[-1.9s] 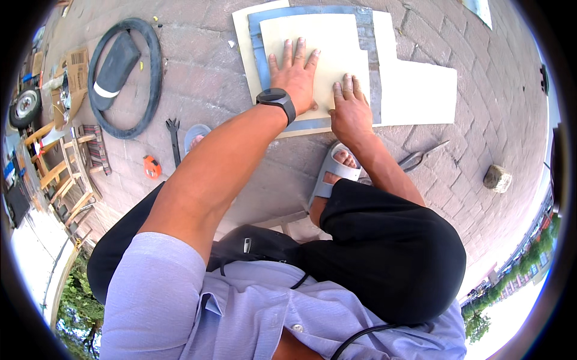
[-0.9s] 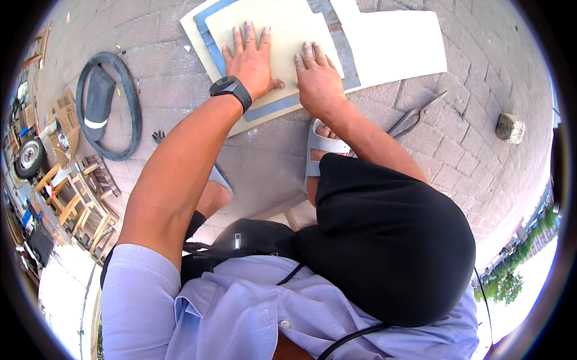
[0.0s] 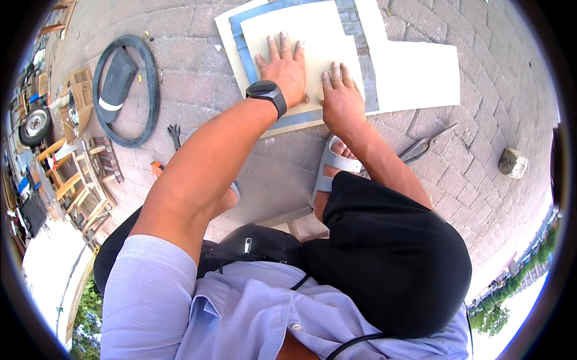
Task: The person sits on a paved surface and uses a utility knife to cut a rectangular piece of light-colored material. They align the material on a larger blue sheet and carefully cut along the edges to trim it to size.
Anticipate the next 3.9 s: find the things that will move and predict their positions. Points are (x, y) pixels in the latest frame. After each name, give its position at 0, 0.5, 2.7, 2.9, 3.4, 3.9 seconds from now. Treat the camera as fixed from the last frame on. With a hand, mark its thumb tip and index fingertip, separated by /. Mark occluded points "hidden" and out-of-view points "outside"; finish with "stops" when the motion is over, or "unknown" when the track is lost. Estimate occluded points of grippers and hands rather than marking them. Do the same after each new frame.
left hand: (303, 97)/(298, 41) (304, 99)/(298, 41) (304, 95)/(301, 37) (301, 97)/(290, 32) (304, 91)/(294, 31) (152, 132)/(135, 79)
right hand: (330, 96)/(327, 71) (326, 96)/(326, 72) (398, 147)/(408, 140) (369, 167)/(375, 156) (327, 199)/(330, 190) (331, 185)/(336, 176)

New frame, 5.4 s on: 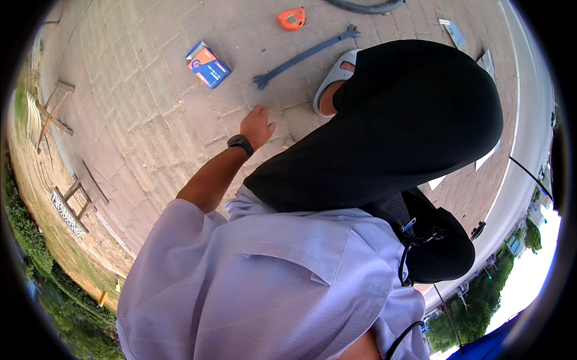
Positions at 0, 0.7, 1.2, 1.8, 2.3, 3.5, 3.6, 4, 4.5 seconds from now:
thin metal scribing tool: hidden hidden (384, 167) hidden hidden (427, 136) (428, 137) (428, 150) (428, 138)
left hand: (273, 124)/(267, 112) (319, 111)/(317, 100) (335, 110)/(332, 96) (275, 67)/(267, 53) unknown
right hand: (380, 156)/(385, 154) (351, 208)/(352, 209) (362, 179)/(365, 179) (376, 165)/(376, 164) (410, 182)/(406, 180) (424, 141)/(419, 141) (424, 142)/(419, 141) (426, 155)/(421, 153) (425, 143)/(421, 141)

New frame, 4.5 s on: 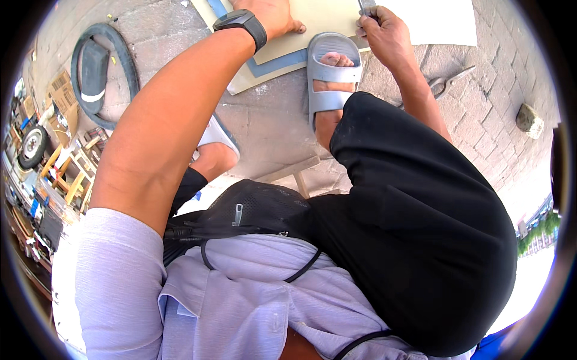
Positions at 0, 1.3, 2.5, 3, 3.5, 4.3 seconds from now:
cream notched template sheet: (302, 20) outside outside (294, 2) outside outside

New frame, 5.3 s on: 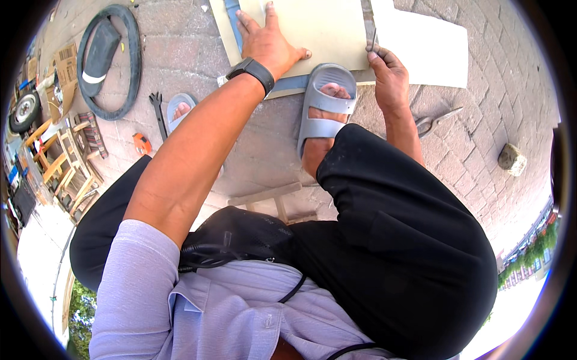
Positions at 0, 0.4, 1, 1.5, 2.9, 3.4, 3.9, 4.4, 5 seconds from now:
thin metal scribing tool: (373, 40) (374, 39) (329, 42) (320, 53) (311, 59) (315, 58) (312, 57) (323, 54) (382, 57)
cream notched template sheet: (307, 29) (306, 26) (300, 14) (303, 29) (300, 20) (299, 19) (300, 18) (303, 22) (306, 27)
left hand: (308, 53)/(267, 2) (308, 53)/(267, 2) (309, 53)/(270, 3) (271, 41)/(262, 10) (296, 59)/outside stops
right hand: (370, 53)/(367, 47) (370, 53)/(366, 46) (342, 52)/(341, 45) (336, 58)/(334, 53) (330, 75)/(330, 64) (334, 61)/(331, 59) (335, 67)/(331, 60) (340, 64)/(339, 57) (379, 70)/(373, 68)

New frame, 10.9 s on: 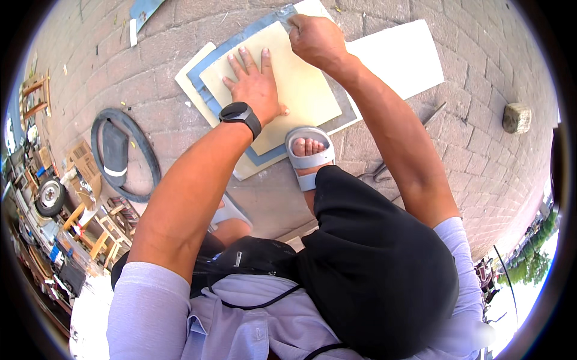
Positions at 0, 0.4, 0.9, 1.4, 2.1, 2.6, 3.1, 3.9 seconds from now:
thin metal scribing tool: (289, 26) (285, 24) (297, 40) (297, 37) (301, 39) (306, 52) stops
right hand: (295, 29)/(295, 28) (292, 30)/(292, 30) (305, 38)/(305, 41) (303, 38)/(303, 41) (306, 41)/(308, 45) (315, 53)/(316, 55) (316, 43)/(315, 45) (317, 42)/(315, 44)

